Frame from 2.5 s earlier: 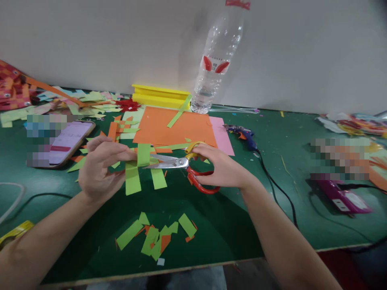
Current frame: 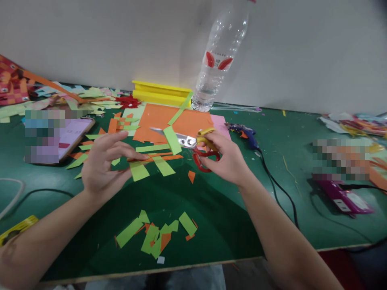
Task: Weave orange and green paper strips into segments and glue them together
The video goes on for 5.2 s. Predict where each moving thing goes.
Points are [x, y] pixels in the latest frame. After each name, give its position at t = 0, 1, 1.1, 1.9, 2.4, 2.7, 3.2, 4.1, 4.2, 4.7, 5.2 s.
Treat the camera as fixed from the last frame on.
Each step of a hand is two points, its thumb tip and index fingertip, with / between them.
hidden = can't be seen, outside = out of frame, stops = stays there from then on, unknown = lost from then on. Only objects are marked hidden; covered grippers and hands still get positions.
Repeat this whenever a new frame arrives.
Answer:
scissors with red and yellow handles: [190, 143] [223, 123] [224, 123] [204, 134] [185, 158] [183, 162] [191, 153] [186, 164] stops
short green paper offcut: [172, 140] [206, 158] [206, 158] [206, 158] [206, 158] [206, 158] [206, 158] [206, 158] [206, 158] hidden hidden
left hand: [142, 162]/[127, 134] [150, 160]/[146, 159] [150, 160]/[145, 158] [146, 159]/[142, 161] [144, 163]/[140, 166] [142, 162]/[136, 167] [141, 161]/[137, 168] [142, 166]/[135, 171] [141, 164]/[135, 171] [140, 165]/[135, 174] [137, 166]/[136, 176]
right hand: [199, 157]/[196, 142] [225, 127]/[211, 136] [225, 127]/[211, 135] [197, 149]/[208, 135] [194, 165]/[193, 152] [194, 164]/[192, 154] [200, 161]/[198, 150] [197, 166]/[194, 157] [198, 166]/[194, 157] stops

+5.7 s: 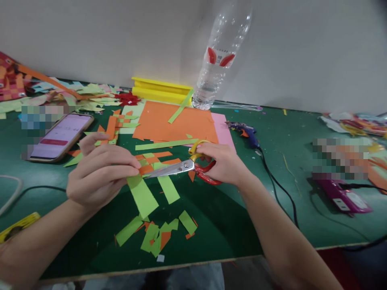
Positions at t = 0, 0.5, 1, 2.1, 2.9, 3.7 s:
left hand: [134, 164]/[135, 176] [135, 166]/[135, 177] [138, 167]/[134, 178] [145, 170]/[138, 179] [146, 169]/[140, 177] [145, 166]/[137, 174]
right hand: [198, 164]/[195, 160] [197, 169]/[197, 164] [196, 173]/[195, 165] [201, 169]/[198, 164] [204, 169]/[196, 164] [204, 167]/[200, 165]

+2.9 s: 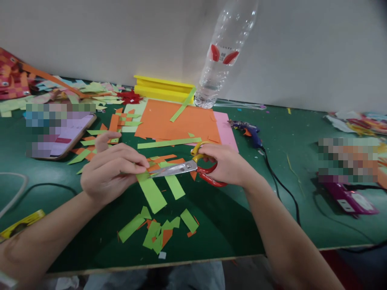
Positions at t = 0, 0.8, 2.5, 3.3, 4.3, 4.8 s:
scissors with red and yellow handles: [191, 165] [190, 165] [191, 151] [190, 151] [188, 155] [192, 151]
woven orange and green paper segment: [155, 166] [153, 165] hidden [149, 150] [151, 152] [146, 150]
right hand: [206, 168]/[198, 164] [206, 166]/[202, 164] [203, 153]/[202, 143] [204, 155]/[199, 149] [202, 159]/[199, 153] [205, 154]/[203, 150]

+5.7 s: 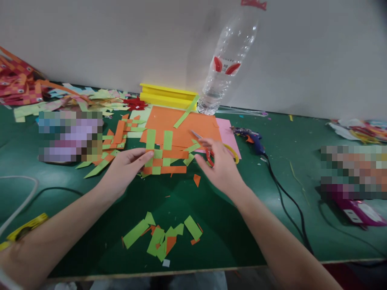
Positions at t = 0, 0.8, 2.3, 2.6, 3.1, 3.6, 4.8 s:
woven orange and green paper segment: [157, 160] [169, 171] [162, 172] [166, 173] [167, 172] [167, 174] [170, 173]
left hand: [154, 153]/[155, 159] [168, 172]/[166, 156] [159, 158]/[161, 158] [163, 161]/[164, 163] [164, 163]/[164, 164] [165, 165]/[163, 157] [166, 170]/[164, 172]
right hand: [198, 156]/[200, 143] [182, 168]/[189, 169] [166, 165]/[162, 161] [169, 166]/[164, 163] [168, 166]/[164, 162] [168, 165]/[165, 166] [169, 162]/[172, 164]

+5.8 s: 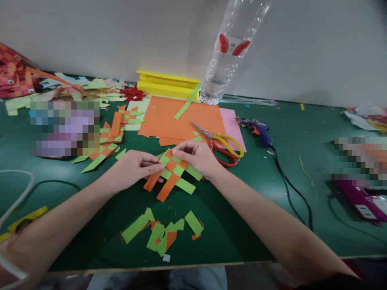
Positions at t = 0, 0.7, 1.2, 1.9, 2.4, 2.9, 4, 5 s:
woven orange and green paper segment: [171, 165] [171, 164] [172, 163] [172, 163] [170, 162] [167, 160] [163, 169] [162, 169]
left hand: [166, 167]/[163, 171] [166, 170]/[163, 176] [166, 169]/[164, 174] [167, 170]/[163, 175] [168, 167]/[163, 175] [163, 162]/[144, 170] [162, 161]/[166, 157] [163, 162]/[164, 158]
right hand: [171, 154]/[174, 154] [172, 154]/[175, 154] [174, 151]/[176, 152] [174, 151]/[176, 151] [174, 150]/[175, 150] [172, 153]/[176, 156] [167, 163]/[169, 164] [165, 164]/[167, 165]

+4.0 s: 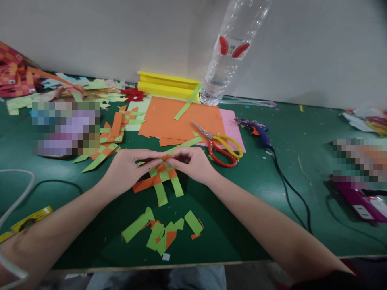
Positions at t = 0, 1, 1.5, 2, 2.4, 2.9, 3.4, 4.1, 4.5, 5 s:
woven orange and green paper segment: [163, 169] [162, 169] [162, 171] [162, 172] [163, 172] [164, 166] [166, 168] [166, 168] [167, 161] [166, 163]
left hand: [162, 161]/[166, 157] [163, 162]/[164, 158] [162, 162]/[165, 162] [165, 163]/[167, 162] [164, 164]/[167, 157] [157, 154]/[157, 152] [161, 157]/[159, 158] [159, 154]/[159, 152] [161, 155]/[156, 145] [161, 157]/[156, 153]
right hand: [167, 163]/[169, 164] [165, 164]/[167, 165] [166, 163]/[166, 165] [167, 164]/[165, 165] [167, 164]/[171, 167] [170, 158]/[174, 160] [169, 160]/[171, 161] [169, 159]/[170, 160] [173, 151]/[174, 151] [170, 156]/[167, 152]

